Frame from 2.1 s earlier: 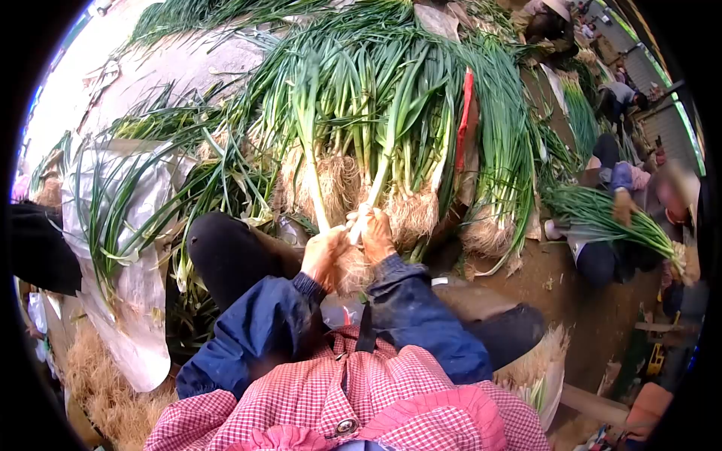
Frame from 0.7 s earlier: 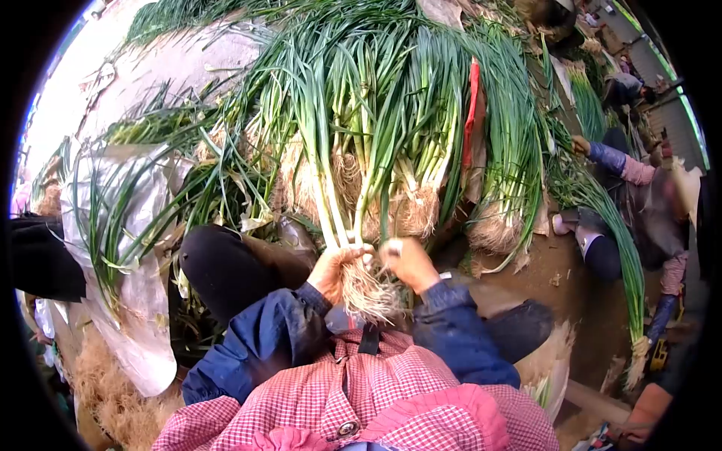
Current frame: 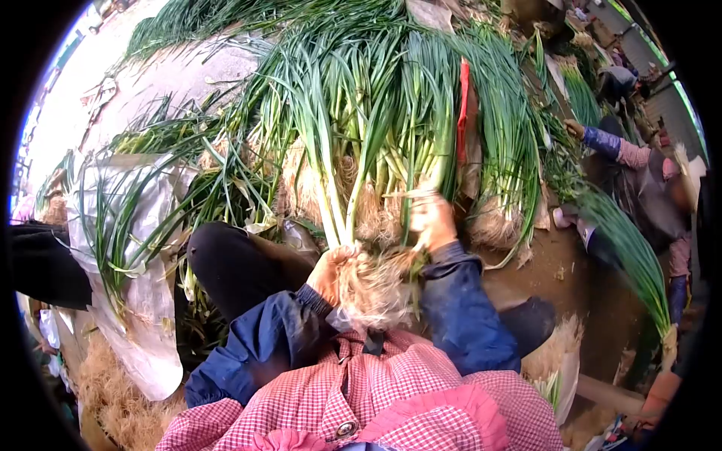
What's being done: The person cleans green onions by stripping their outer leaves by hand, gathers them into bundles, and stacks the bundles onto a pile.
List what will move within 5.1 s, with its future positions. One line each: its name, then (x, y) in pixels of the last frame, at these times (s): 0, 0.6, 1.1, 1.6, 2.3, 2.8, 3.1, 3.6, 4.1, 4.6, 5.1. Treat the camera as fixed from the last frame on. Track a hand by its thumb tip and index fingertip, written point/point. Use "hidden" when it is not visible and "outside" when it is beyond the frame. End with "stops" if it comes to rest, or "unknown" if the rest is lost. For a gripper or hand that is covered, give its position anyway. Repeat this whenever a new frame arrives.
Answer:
bunch of green onions: (338, 180) (338, 176) (286, 142) (313, 171) (307, 170) (321, 181) (320, 173) (312, 178) (312, 177) (316, 187) (312, 179)
handful of stripped outer leaves: (429, 197) (417, 227) (378, 206) (363, 211) (410, 209) (413, 222) (373, 202) (381, 205) (385, 210) (360, 153) (313, 8)
left hand: (352, 249)/(357, 249) (356, 245)/(362, 231) (325, 208)/(326, 197) (353, 237)/(350, 234) (335, 242)/(342, 226) (351, 248)/(353, 229) (341, 253)/(354, 239) (330, 257)/(345, 240) (317, 252)/(334, 242) (355, 267)/(359, 250) (363, 267)/(363, 254)
right hand: (426, 185)/(417, 188) (411, 217)/(404, 223) (368, 204)/(370, 201) (351, 201)/(360, 197) (420, 194)/(410, 187) (403, 231)/(399, 228) (364, 194)/(360, 194) (374, 194)/(371, 191) (377, 200)/(367, 205) (340, 160)/(340, 152) (332, 27)/(338, 19)

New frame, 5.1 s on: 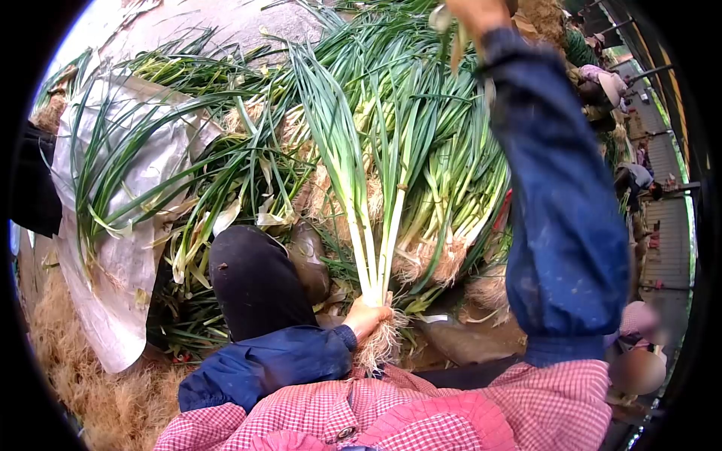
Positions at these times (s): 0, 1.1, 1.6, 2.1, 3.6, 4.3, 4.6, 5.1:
bunch of green onions: (363, 203) (377, 213) (375, 221) (378, 226) (424, 237) (395, 243) (383, 227) (375, 221)
single thin green onion: hidden hidden hidden hidden hidden hidden (453, 239) (580, 243)
left hand: (391, 312)/(391, 297) (390, 297)/(393, 292) (389, 302)/(392, 295) (387, 301)/(391, 293) (381, 312)/(392, 323) (387, 315)/(398, 312) (374, 314)/(379, 302) (380, 308)/(390, 293)
right hand: (463, 61)/(469, 55) (457, 237)/(441, 237) (440, 266)/(435, 270) (470, 303)/(468, 295) (432, 249)/(424, 239) (413, 282)/(405, 271) (456, 263)/(453, 258) (596, 270)/(592, 257)

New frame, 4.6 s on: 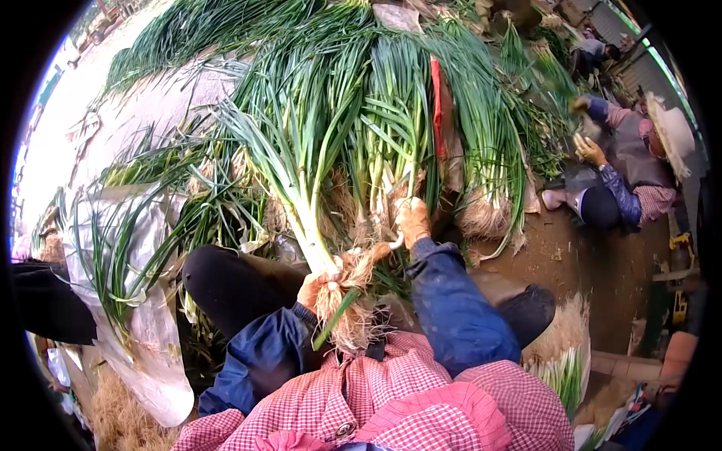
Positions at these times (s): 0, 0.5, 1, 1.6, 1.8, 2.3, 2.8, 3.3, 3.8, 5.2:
bunch of green onions: (302, 197) (288, 195) (273, 177) (290, 174) (295, 184) (299, 179) (312, 197) stops
single thin green onion: (411, 186) (497, 107) hidden (88, 250) stops
left hand: (330, 274)/(337, 264) (327, 265)/(337, 250) (272, 270)/(286, 243) (336, 243)/(347, 231) (335, 247)/(341, 239) (340, 246)/(350, 234) (350, 255)/(358, 253) (342, 259)/(353, 250) (337, 263)/(351, 253) (346, 256)/(353, 256)
right hand: (402, 200)/(398, 198) (509, 111)/(500, 104) (48, 281)/(31, 228) (381, 153)/(387, 158) (385, 214)/(383, 215) (366, 188)/(371, 190) (365, 183)/(356, 182) (398, 247)/(400, 241) (372, 228)/(368, 236) (367, 221)/(376, 224)

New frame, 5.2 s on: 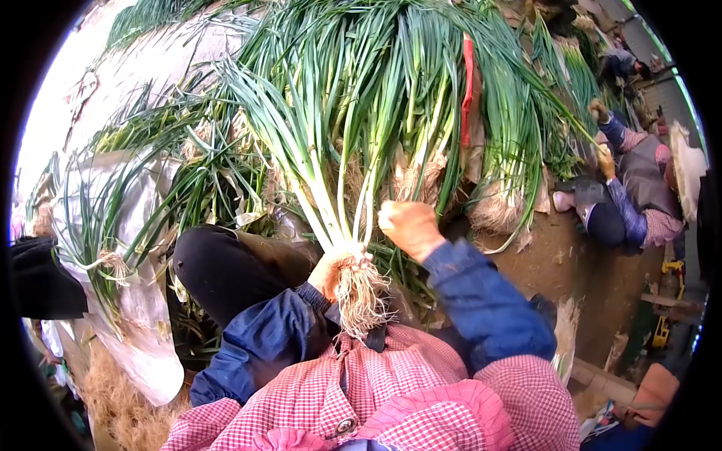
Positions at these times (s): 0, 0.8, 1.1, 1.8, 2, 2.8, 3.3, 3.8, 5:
bunch of green onions: (327, 183) (327, 189) (328, 195) (119, 43) (277, 121) outside outside hidden outside
left hand: (355, 251)/(362, 250) (353, 256)/(360, 257) (349, 256)/(353, 260) (187, 284)/(264, 238) (299, 333)/(400, 262) unknown
right hand: (382, 212)/(390, 216) (374, 201)/(369, 205) (400, 230)/(389, 238) (351, 157)/(365, 130) (359, 169)/(475, 57) (292, 34)/outside unknown

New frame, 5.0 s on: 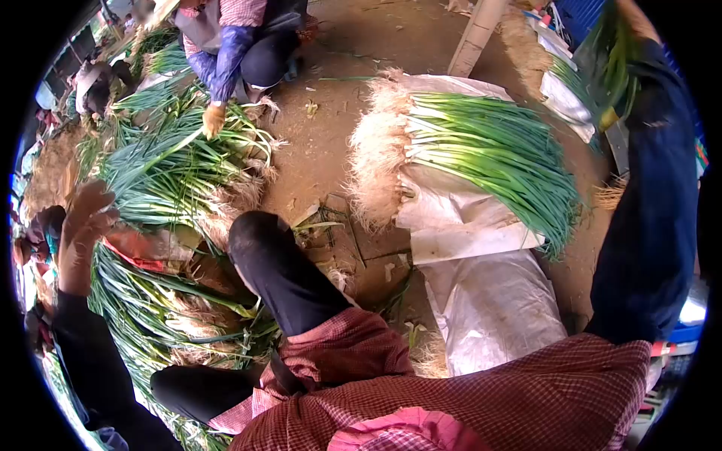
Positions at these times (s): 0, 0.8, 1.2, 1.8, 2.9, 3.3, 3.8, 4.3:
bunch of green onions: (609, 62) (454, 133) (424, 138) (424, 138) hidden hidden hidden hidden
handful of long loose onion leaves: hidden hidden hidden (251, 332) (238, 373) (188, 442) outside outside
left hand: (95, 220)/(101, 184) (126, 294)/(127, 283) (178, 333)/(180, 323) (240, 362)/(236, 354) (210, 370)/(202, 359) outside outside (187, 412)/(189, 413)

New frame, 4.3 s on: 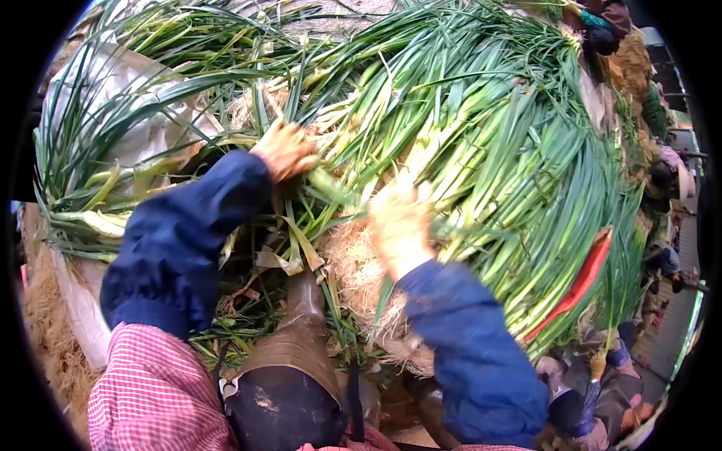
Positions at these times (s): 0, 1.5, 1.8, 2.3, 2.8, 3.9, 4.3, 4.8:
bunch of unpeeled green onions: (350, 107) (375, 92) (370, 95) (392, 87) (542, 196) (532, 372) (532, 372) (557, 359)
small handful of leaf scraps: hidden hidden hidden hidden hidden (362, 353) (371, 449) hidden
left hand: (315, 160)/(310, 151) (339, 127)/(336, 111) (343, 132)/(344, 128) (383, 139)/(377, 132) (541, 328)/(549, 287) (358, 440)/(355, 428) (340, 445)/(344, 441) unknown
right hand: (393, 207)/(396, 203) (386, 172)/(393, 166) (370, 138)/(367, 141) (390, 138)/(377, 134) (522, 273)/(515, 263) (384, 360)/(392, 349) (398, 446)/(414, 428) (507, 384)/(516, 374)

